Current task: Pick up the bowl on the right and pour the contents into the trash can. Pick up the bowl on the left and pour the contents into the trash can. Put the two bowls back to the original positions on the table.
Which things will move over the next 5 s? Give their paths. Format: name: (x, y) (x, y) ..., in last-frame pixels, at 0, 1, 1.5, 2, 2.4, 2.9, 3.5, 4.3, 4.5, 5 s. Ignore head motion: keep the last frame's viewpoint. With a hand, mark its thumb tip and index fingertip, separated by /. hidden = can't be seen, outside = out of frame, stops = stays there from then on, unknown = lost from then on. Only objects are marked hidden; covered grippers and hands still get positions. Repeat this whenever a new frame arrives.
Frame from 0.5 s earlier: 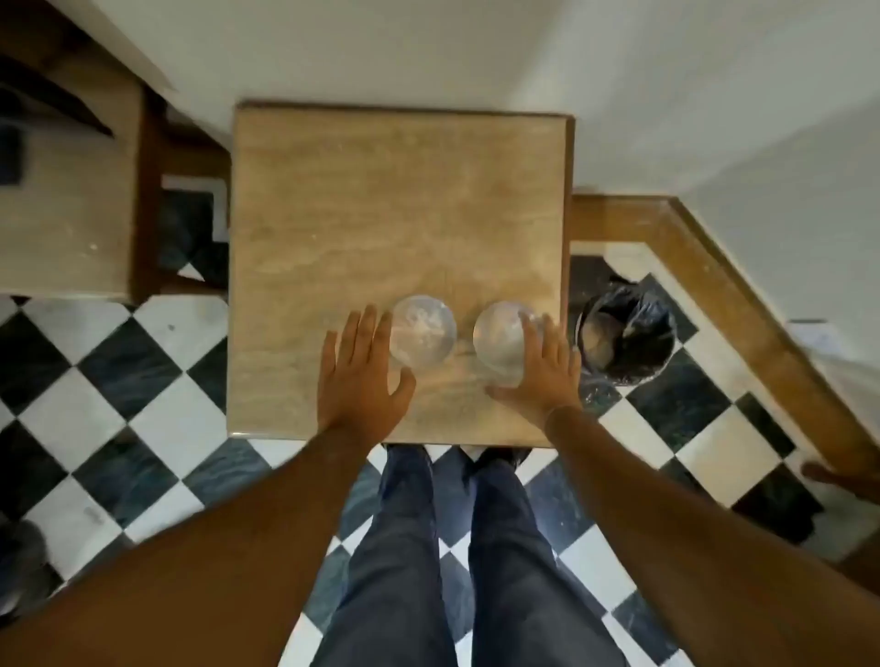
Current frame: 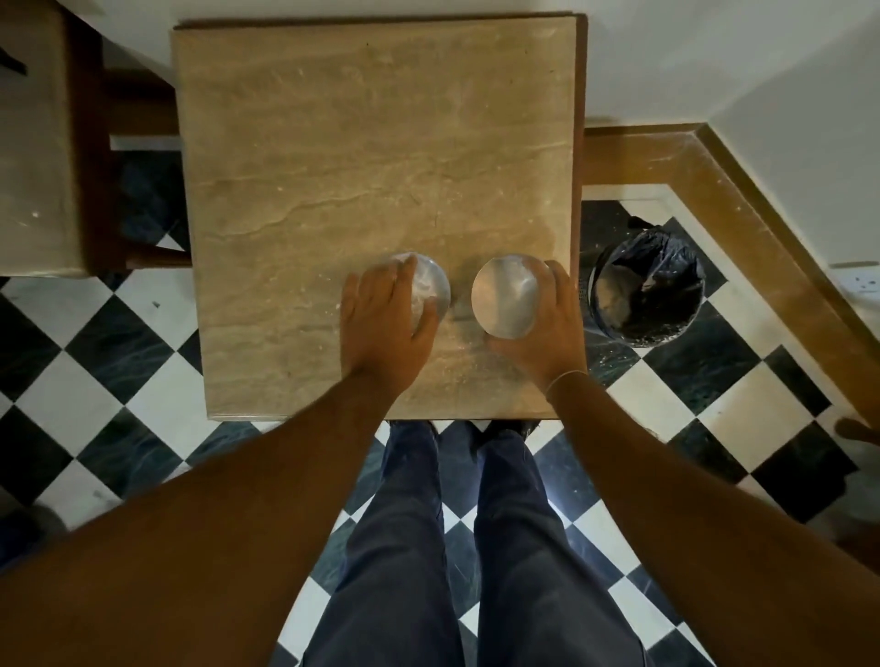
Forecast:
larger steel bowl: (512, 296) (626, 302) (698, 251) (675, 278) (650, 278) (533, 282) (512, 292) stops
smaller steel bowl: (413, 290) (413, 290) (413, 290) (413, 290) (414, 293) (413, 291) (426, 284) (738, 264) (691, 275) (707, 260)
left hand: (429, 298)/(406, 260) (534, 262)/(522, 235) (427, 277)/(405, 240) (417, 288)/(395, 254) (448, 304)/(384, 253) (447, 327)/(395, 247) (466, 315)/(408, 224) (437, 278)/(388, 236) (424, 288)/(384, 245) (407, 298)/(369, 259)
right hand: (481, 336)/(526, 264) (677, 269)/(620, 262) (652, 243)/(725, 231) (643, 257)/(710, 252) (708, 256)/(647, 257) (560, 250)/(551, 264) (544, 263)/(547, 276) (693, 256)/(774, 218) (644, 261)/(715, 241) (664, 250)/(737, 235)

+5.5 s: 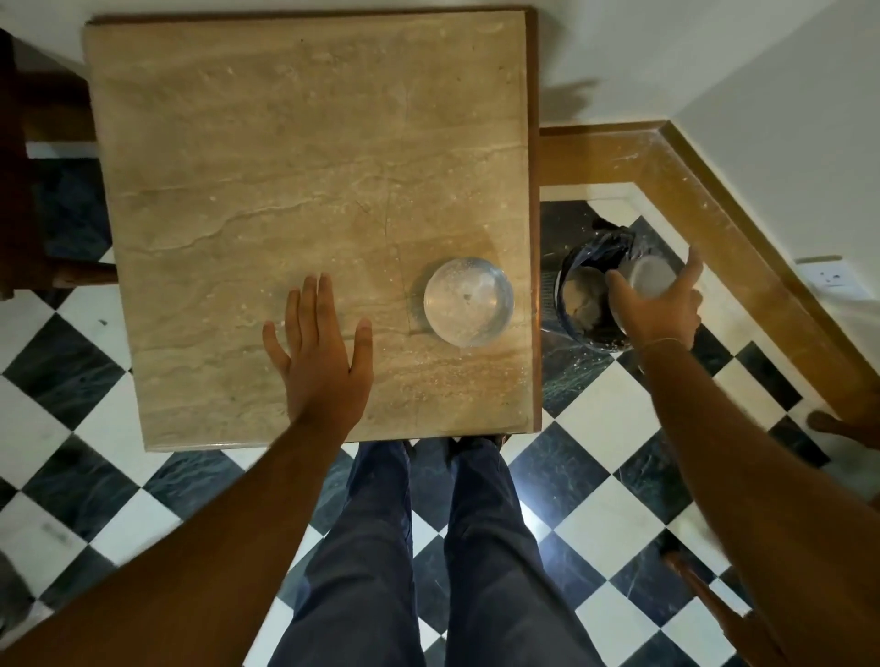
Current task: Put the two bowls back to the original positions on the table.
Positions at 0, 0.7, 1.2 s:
smaller steel bowl: (646, 278) (464, 281) (360, 311)
left hand: (358, 322)/(317, 280) (504, 342)/(432, 194) (398, 350)/(332, 265)
right hand: (611, 264)/(690, 244) (497, 229)/(447, 253) (485, 243)/(495, 236)

